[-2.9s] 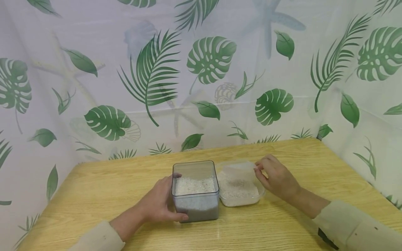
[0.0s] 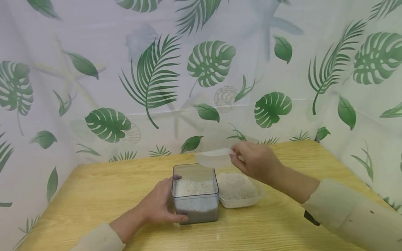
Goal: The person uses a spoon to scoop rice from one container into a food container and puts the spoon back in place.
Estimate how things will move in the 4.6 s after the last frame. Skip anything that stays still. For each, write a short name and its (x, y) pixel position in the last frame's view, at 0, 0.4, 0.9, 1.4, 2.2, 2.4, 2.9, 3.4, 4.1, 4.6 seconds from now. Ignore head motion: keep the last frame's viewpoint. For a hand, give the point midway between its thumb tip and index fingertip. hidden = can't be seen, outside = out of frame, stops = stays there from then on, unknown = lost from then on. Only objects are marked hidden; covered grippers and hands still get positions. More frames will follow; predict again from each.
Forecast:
translucent plastic scoop: (215, 158) (197, 173) (187, 184) (188, 186) (190, 186) (189, 186) (193, 183) (197, 176) (205, 168) (221, 166)
right hand: (238, 151) (216, 164) (198, 176) (199, 175) (201, 171) (201, 171) (210, 165) (216, 160) (228, 159) (240, 159)

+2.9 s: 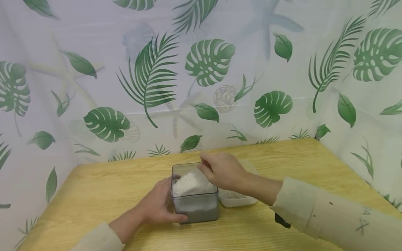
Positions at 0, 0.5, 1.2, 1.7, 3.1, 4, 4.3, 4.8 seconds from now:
translucent plastic scoop: (192, 183) (196, 176) (204, 167) (220, 166) (262, 166) stops
right hand: (209, 165) (215, 160) (227, 159) (240, 159) (278, 159) stops

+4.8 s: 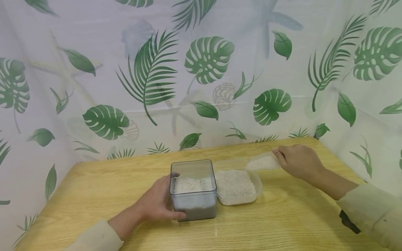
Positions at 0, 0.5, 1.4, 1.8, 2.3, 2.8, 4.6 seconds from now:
translucent plastic scoop: (263, 162) (263, 163) (251, 174) (244, 184) (236, 187) (247, 178) (191, 187)
right hand: (278, 155) (279, 155) (266, 163) (257, 171) (247, 174) (257, 163) (209, 175)

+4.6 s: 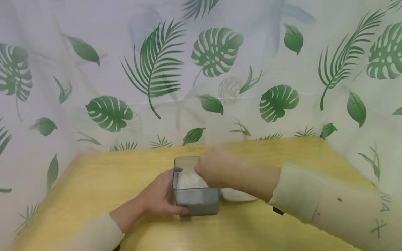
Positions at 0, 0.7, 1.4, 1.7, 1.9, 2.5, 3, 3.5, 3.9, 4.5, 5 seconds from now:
translucent plastic scoop: (195, 181) (191, 180) (192, 179) (192, 179) (194, 179) (196, 178) (200, 169) (221, 154) (241, 151) (244, 168) (245, 165)
right hand: (214, 170) (212, 169) (207, 174) (207, 174) (209, 172) (216, 170) (223, 161) (241, 150) (258, 147) (260, 165) (261, 163)

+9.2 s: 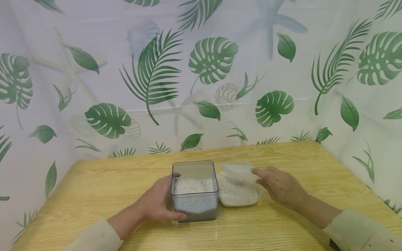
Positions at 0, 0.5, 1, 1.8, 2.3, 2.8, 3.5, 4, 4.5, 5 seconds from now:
translucent plastic scoop: (241, 172) (240, 171) (240, 169) (229, 148) (196, 172) (199, 177) (195, 183) (191, 184) stops
right hand: (256, 173) (256, 172) (258, 171) (248, 150) (215, 157) (207, 161) (210, 167) (206, 169) (202, 171) (205, 168)

